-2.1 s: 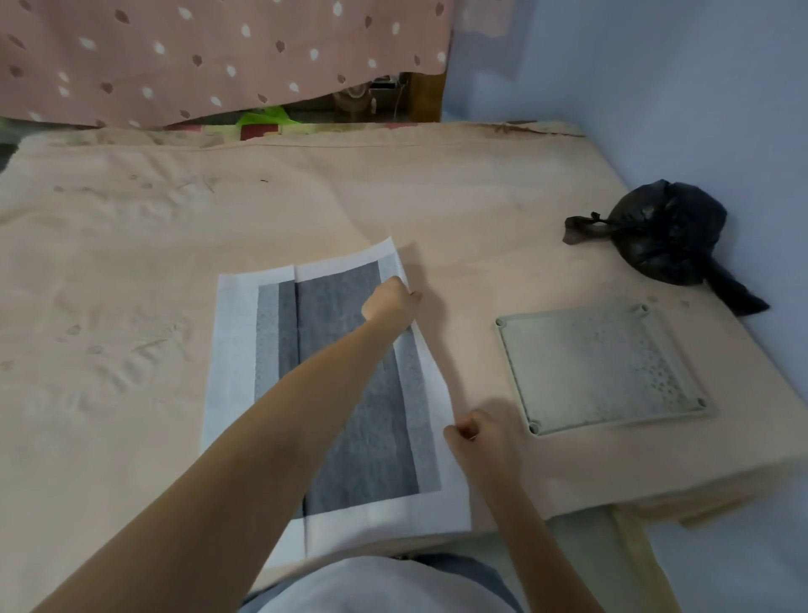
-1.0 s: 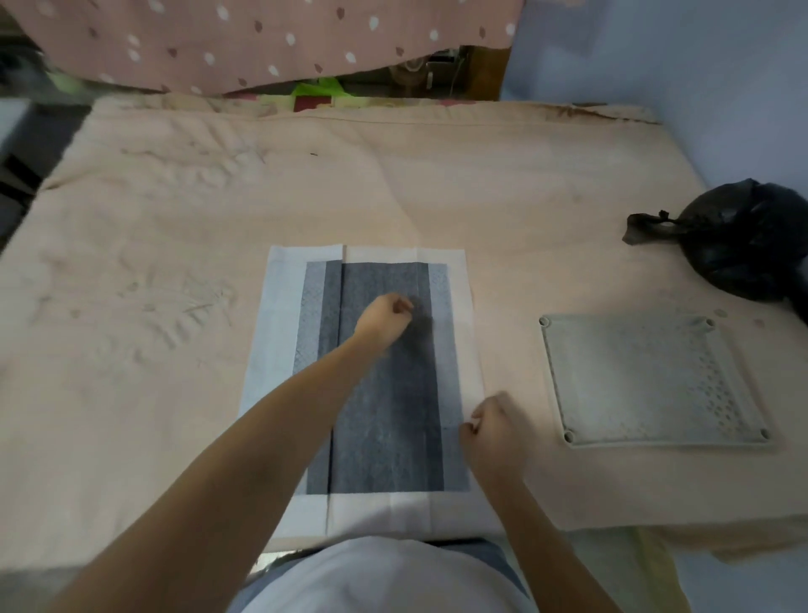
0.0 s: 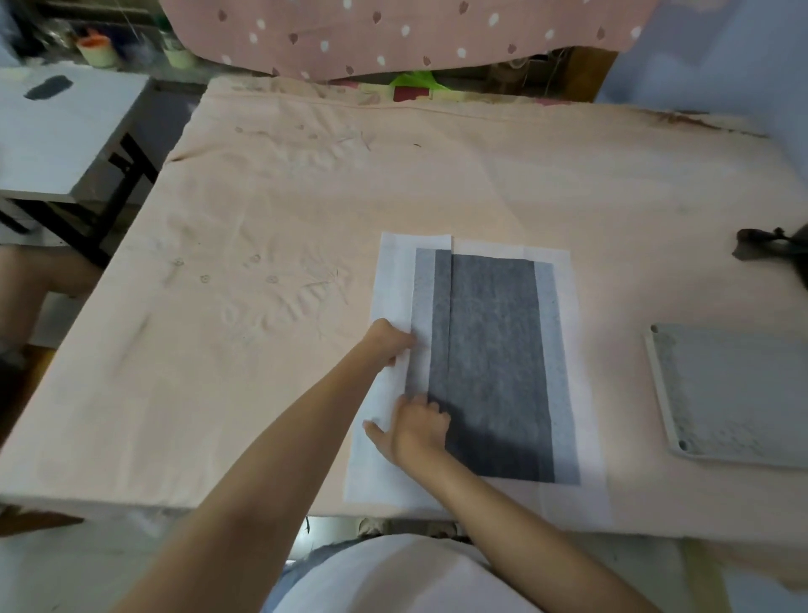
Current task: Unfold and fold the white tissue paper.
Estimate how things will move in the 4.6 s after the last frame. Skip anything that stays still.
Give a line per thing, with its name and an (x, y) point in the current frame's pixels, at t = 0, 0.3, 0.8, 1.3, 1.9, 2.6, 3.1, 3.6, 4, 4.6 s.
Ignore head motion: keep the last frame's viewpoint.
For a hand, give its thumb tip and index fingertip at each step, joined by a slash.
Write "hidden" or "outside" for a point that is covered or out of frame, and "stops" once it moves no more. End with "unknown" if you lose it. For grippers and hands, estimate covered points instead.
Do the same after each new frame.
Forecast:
white tissue paper sheet with grey panel: (473, 364) (479, 364) (479, 363) (477, 366) (479, 364) (438, 353) (391, 352) stops
left hand: (413, 341)/(399, 342) (419, 331)/(404, 331) (404, 321)/(391, 316) (405, 315)/(399, 311) (401, 308)/(401, 304) (303, 285)/(297, 278) (220, 291)/(210, 283) (199, 303)/(198, 294) (269, 377)/(278, 364) (362, 487)/(363, 443)
right hand: (370, 417)/(409, 401) (379, 415)/(417, 406) (387, 422)/(416, 406) (391, 413)/(404, 418) (383, 416)/(393, 422) (260, 403)/(268, 404) (177, 399)/(190, 396) (188, 429)/(199, 429) (258, 425)/(265, 417) (405, 491)/(427, 439)

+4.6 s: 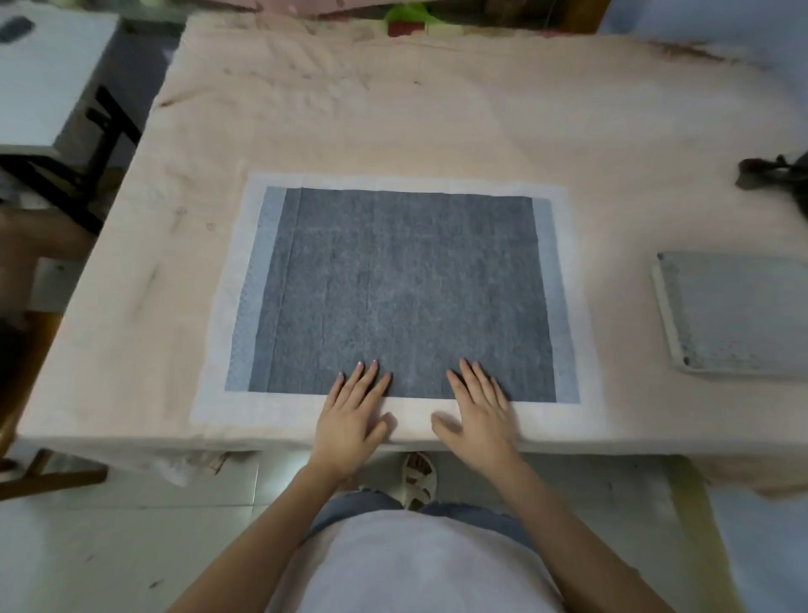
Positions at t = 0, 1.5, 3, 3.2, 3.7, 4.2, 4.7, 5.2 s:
white tissue paper sheet with grey panel: (407, 291) (411, 308) (494, 216) (484, 236) (453, 287) (432, 304) (427, 308) (427, 308)
left hand: (390, 414)/(386, 377) (347, 443)/(355, 420) (404, 23)/(385, 43) outside (381, 83)/(364, 90) (367, 156)/(367, 150) (388, 270)/(386, 247) (400, 312)/(406, 271)
right hand: (433, 413)/(448, 369) (480, 423)/(475, 415) outside outside (533, 73)/(557, 87) (496, 169)/(499, 161) (458, 261)/(465, 241) (467, 282)/(480, 263)

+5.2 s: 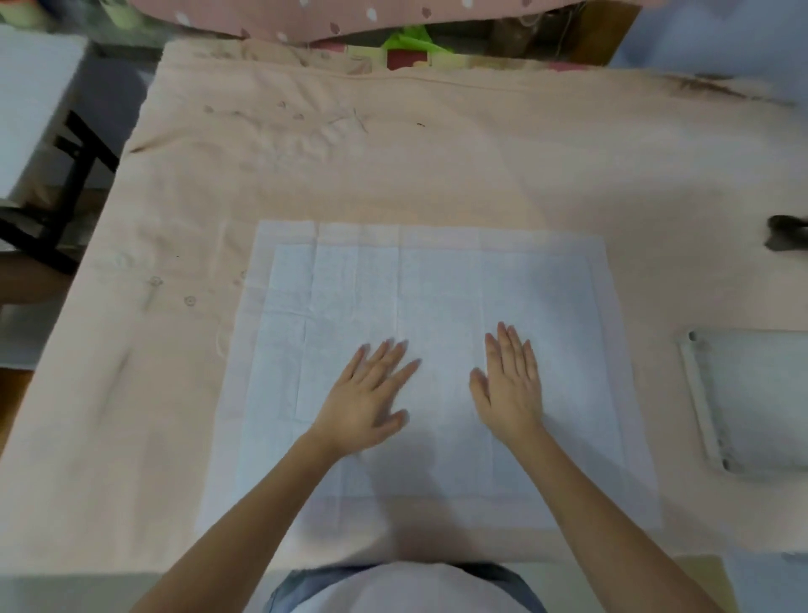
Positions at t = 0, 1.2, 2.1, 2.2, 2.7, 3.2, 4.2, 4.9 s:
left hand: (406, 409)/(412, 359) (401, 584)/(420, 526) (410, 493)/(389, 469) (381, 457)/(375, 447) (365, 389)/(365, 364) (393, 422)/(387, 385) (394, 419)/(386, 383) (486, 413)/(467, 378)
right hand: (480, 370)/(494, 343) (502, 601)/(481, 529) (542, 422)/(543, 418) (539, 404)/(540, 403) (518, 391)/(522, 376) (414, 420)/(424, 380) (585, 415)/(588, 384) (506, 413)/(512, 374)

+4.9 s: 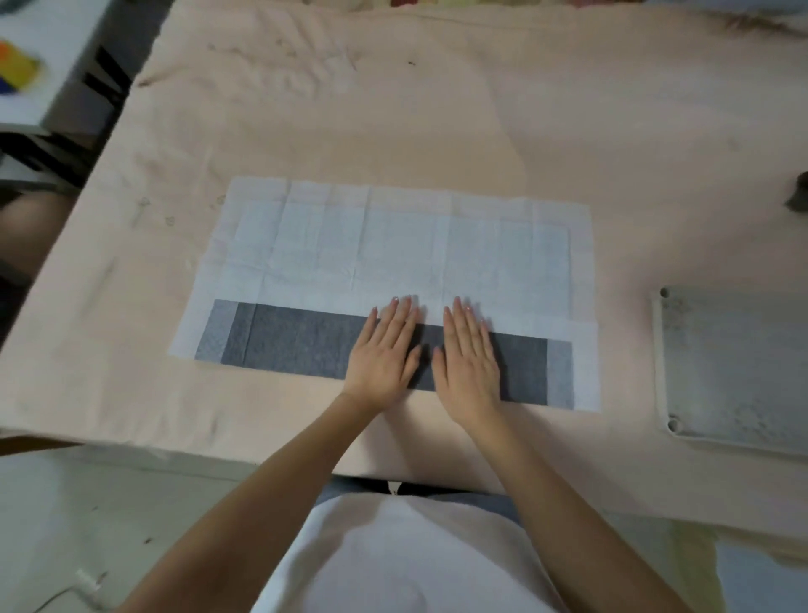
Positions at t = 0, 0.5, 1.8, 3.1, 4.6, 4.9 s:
white tissue paper sheet with grey panel: (398, 288) (398, 288) (398, 288) (389, 301) (370, 310) (370, 310)
left hand: (418, 342)/(411, 310) (347, 335)/(346, 306) (354, 211)/(352, 176) (338, 222)/(334, 215) (328, 286)/(334, 261) (336, 282)/(333, 263)
right hand: (438, 344)/(454, 310) (429, 343)/(441, 313) (436, 223)/(444, 180) (450, 228)/(452, 223) (387, 297)/(398, 279) (336, 286)/(356, 258)

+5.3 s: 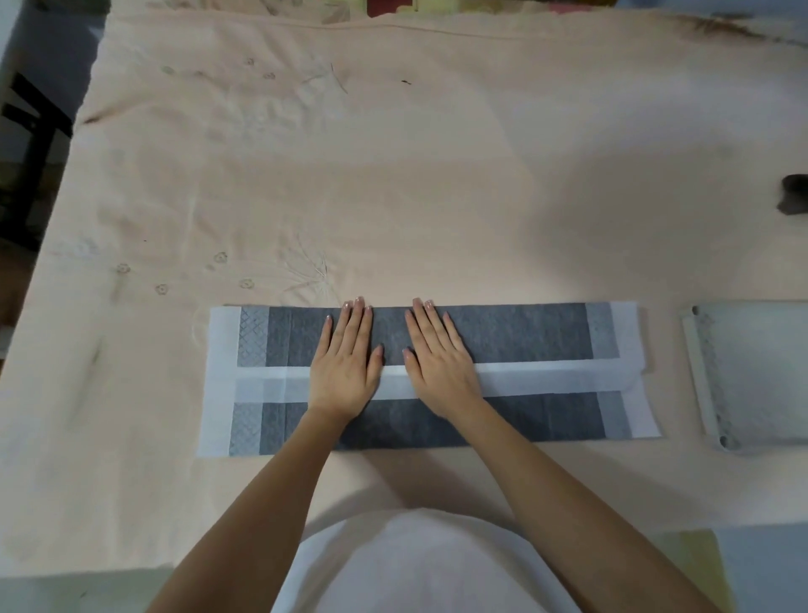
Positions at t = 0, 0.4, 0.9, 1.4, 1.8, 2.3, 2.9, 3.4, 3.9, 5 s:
white tissue paper sheet with grey panel: (427, 375) (427, 375) (427, 375) (427, 375) (427, 375) (427, 375) (426, 385) (420, 397) (431, 401) (496, 384)
left hand: (375, 346)/(363, 311) (376, 346)/(362, 311) (379, 346)/(362, 310) (379, 344)/(364, 309) (382, 349)/(365, 320) (284, 337)/(267, 306) (229, 325)/(205, 315) (241, 336)/(241, 336) (250, 324)/(255, 332) (451, 329)/(435, 334)
right hand: (408, 348)/(416, 312) (510, 340)/(521, 307) (594, 338)/(603, 308) (450, 345)/(457, 310) (400, 349)/(410, 313) (400, 348)/(408, 313) (308, 412)/(312, 364) (227, 465)/(243, 382) (246, 449)/(262, 395) (439, 447)/(439, 465)

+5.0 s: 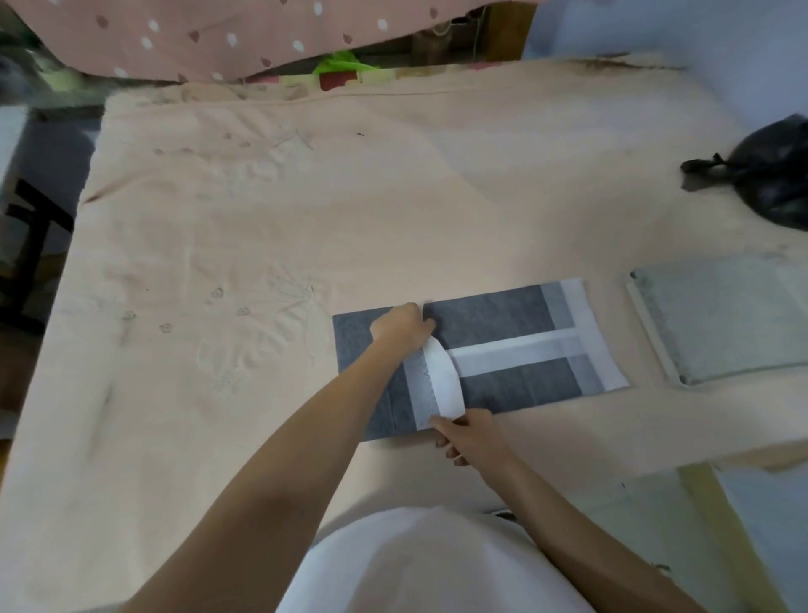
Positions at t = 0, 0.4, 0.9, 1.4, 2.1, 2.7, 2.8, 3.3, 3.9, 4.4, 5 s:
white tissue paper sheet with grey panel: (473, 356) (475, 359) (478, 354) (434, 358) (416, 357) stops
left hand: (427, 318)/(415, 326) (422, 324)/(412, 333) (353, 353)/(327, 347) (303, 364)/(281, 359) (311, 353)/(298, 329) (312, 351)/(297, 330) (311, 351)/(297, 329) (351, 375)/(341, 350) (296, 391)/(286, 365) (298, 392)/(288, 366) (340, 366)/(338, 353)
right hand: (433, 419)/(435, 435) (444, 420)/(452, 446) (439, 382)/(450, 396) (401, 379)/(413, 391) (330, 358)/(336, 328) (329, 347)/(335, 318) (344, 343)/(350, 312) (358, 340)/(365, 309) (311, 386)/(309, 347) (365, 392)/(363, 359) (493, 373)/(519, 346)

